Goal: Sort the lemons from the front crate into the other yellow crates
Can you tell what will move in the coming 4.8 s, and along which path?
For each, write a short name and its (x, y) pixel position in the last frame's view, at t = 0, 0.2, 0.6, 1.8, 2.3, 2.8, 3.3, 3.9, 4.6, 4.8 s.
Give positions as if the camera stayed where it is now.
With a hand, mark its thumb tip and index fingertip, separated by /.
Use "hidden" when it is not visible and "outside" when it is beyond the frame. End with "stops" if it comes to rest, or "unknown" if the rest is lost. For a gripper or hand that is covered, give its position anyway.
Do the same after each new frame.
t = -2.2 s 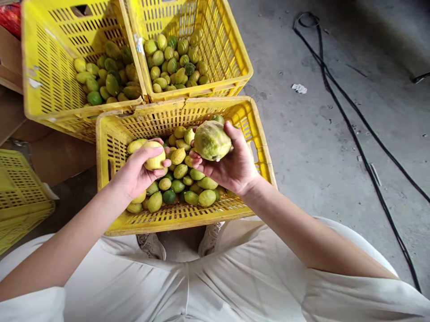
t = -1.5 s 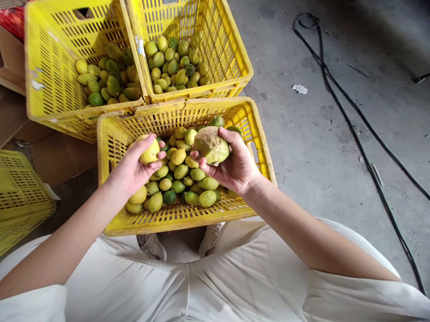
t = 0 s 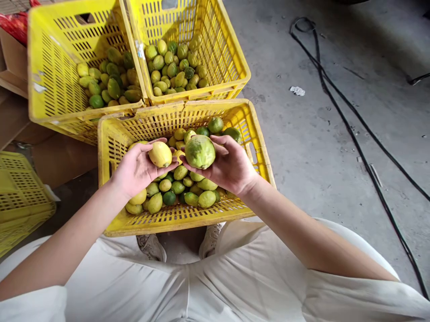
small yellow lemon: (161, 155) (163, 157) (157, 152) (156, 156) (158, 163) (155, 152) (154, 157) (153, 162) (156, 163) (157, 159)
large bumpy green lemon: (200, 151) (198, 147) (201, 149) (205, 152) (210, 145) (196, 148) (199, 146) (199, 148) (204, 158) (204, 153)
left hand: (155, 145)/(163, 140) (167, 146)/(168, 143) (150, 139)/(161, 139) (154, 142)/(161, 142) (168, 151)/(166, 151) (148, 145)/(153, 138) (148, 145)/(158, 143) (151, 151)/(156, 150) (154, 152)/(160, 153) (155, 152)/(157, 145)
right hand: (206, 136)/(196, 138) (207, 136)/(194, 136) (206, 138)/(199, 136) (206, 132)/(195, 135) (214, 127)/(201, 130) (208, 137)/(193, 135) (213, 132)/(202, 131) (206, 135)/(199, 135) (199, 134)/(197, 144) (207, 132)/(195, 136)

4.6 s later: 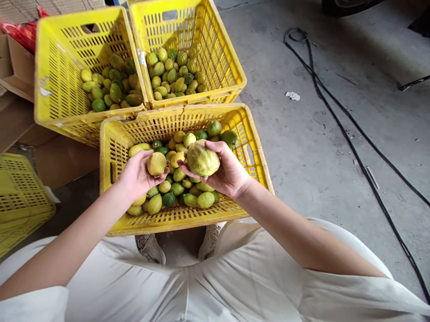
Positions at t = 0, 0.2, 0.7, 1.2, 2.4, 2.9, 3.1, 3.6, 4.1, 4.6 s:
small yellow lemon: (157, 164) (157, 159) (152, 172) (167, 188) hidden hidden hidden hidden hidden hidden
large bumpy green lemon: (202, 158) (202, 153) (194, 159) (95, 70) hidden hidden hidden hidden hidden hidden
round yellow lemon: (139, 199) (139, 199) (139, 199) (139, 199) (139, 199) (141, 197) (139, 194) (145, 140) (150, 141) (157, 142)
ridged yellow-green lemon: hidden hidden hidden hidden hidden hidden hidden (192, 134) (186, 141) (200, 144)
left hand: (155, 153)/(160, 154) (155, 153)/(158, 147) (158, 163)/(157, 162) (173, 178)/(170, 178) (167, 135)/(169, 143) (143, 208)/(149, 194) (139, 204)/(147, 192) (148, 136)/(157, 125) (153, 133)/(156, 134) (153, 136)/(159, 133)
right hand: (198, 135)/(195, 144) (205, 134)/(194, 137) (189, 148)/(190, 151) (177, 72)/(154, 82) (241, 112)/(241, 101) (219, 157)/(208, 156) (219, 159)/(207, 153) (194, 123)/(184, 126) (184, 135)/(179, 135) (201, 133)/(195, 134)

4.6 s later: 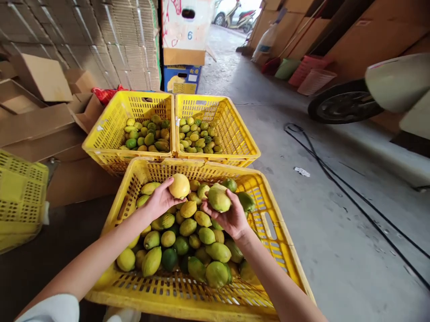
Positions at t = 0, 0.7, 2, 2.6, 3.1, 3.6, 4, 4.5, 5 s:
ridged yellow-green lemon: (218, 199) (215, 199) (209, 196) (213, 200) (216, 200) (212, 196) (208, 196) (214, 199) (213, 199)
left hand: (175, 179)/(179, 176) (168, 181)/(175, 178) (170, 181)/(180, 179) (170, 181)/(180, 177) (176, 183)/(181, 177) (171, 179)/(176, 175) (167, 181)/(178, 177) (169, 178)/(176, 173) (180, 185)/(184, 182)
right hand: (221, 188)/(213, 187) (218, 191)/(210, 190) (221, 193)/(210, 185) (219, 191)/(205, 190) (223, 190)/(209, 187) (218, 193)/(208, 185) (219, 191)/(208, 187) (221, 190)/(210, 189) (215, 191)/(207, 191)

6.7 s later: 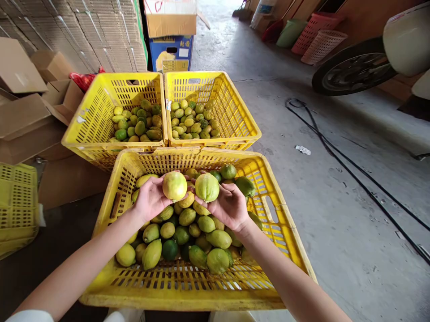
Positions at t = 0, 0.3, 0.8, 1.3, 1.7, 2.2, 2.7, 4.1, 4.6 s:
ridged yellow-green lemon: (207, 187) (212, 195) (210, 187) (207, 190) (208, 186) (203, 189) (200, 195) (208, 188) (208, 192)
left hand: (165, 177)/(176, 169) (175, 181)/(180, 171) (166, 175)/(175, 170) (167, 173)/(176, 170) (166, 177)/(168, 167) (165, 176)/(176, 174) (171, 179)/(175, 179) (171, 177)/(176, 176) (177, 180)/(179, 180)
right hand: (220, 183)/(208, 177) (217, 185)/(202, 182) (217, 180)/(203, 178) (210, 178)/(200, 185) (216, 179)/(203, 176) (212, 183)/(204, 180) (203, 186)/(197, 186) (214, 178)/(204, 174) (212, 184)/(201, 178)

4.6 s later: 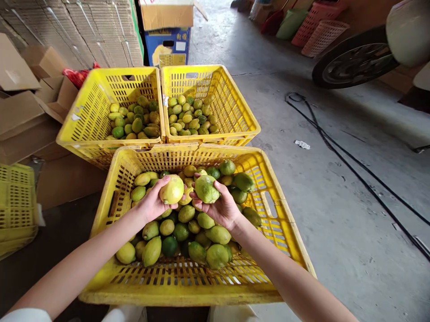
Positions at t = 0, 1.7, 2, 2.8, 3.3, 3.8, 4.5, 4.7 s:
round yellow lemon: (172, 189) (126, 116) hidden hidden hidden hidden hidden hidden
wrinkled yellow lemon: (186, 196) (186, 196) (186, 196) (190, 193) (166, 156) (179, 167) (186, 170) (176, 168)
oblong green lemon: (243, 182) hidden hidden (241, 182) (236, 176) (212, 177) (213, 181) (214, 182)
left hand: (175, 177)/(177, 178) (147, 131)/(132, 113) (148, 144)/(138, 135) (189, 200)/(193, 187) (173, 155)/(166, 147) (172, 156)/(182, 159) (183, 162)/(184, 160) (177, 153)/(180, 158)
right hand: (211, 180)/(199, 175) (207, 135)/(210, 139) (207, 136)/(210, 139) (243, 193)/(238, 173) (235, 180)/(232, 165) (217, 164)/(206, 170) unknown

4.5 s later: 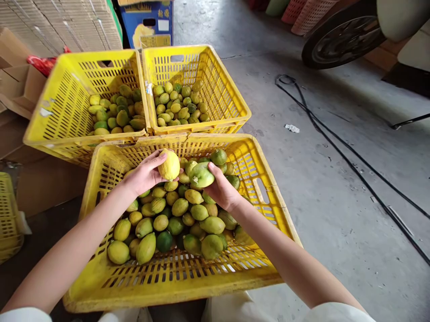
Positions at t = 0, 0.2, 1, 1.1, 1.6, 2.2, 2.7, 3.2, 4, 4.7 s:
wrinkled yellow lemon: (169, 165) (157, 163) (162, 164) (162, 165) (160, 171) (164, 172) (161, 168) (168, 169) (164, 170) (168, 169)
oblong green lemon: (203, 173) (204, 174) (208, 169) (209, 170) (206, 170) (213, 183) (208, 179) (212, 183) (207, 170) (215, 170)
left hand: (169, 155)/(171, 153) (161, 146)/(167, 151) (166, 157)/(164, 156) (165, 156)/(164, 156) (161, 155)/(169, 167) (167, 155)/(173, 167) (167, 159)/(171, 156) (171, 163)/(178, 154) (164, 155)/(171, 164) (171, 167)/(174, 159)

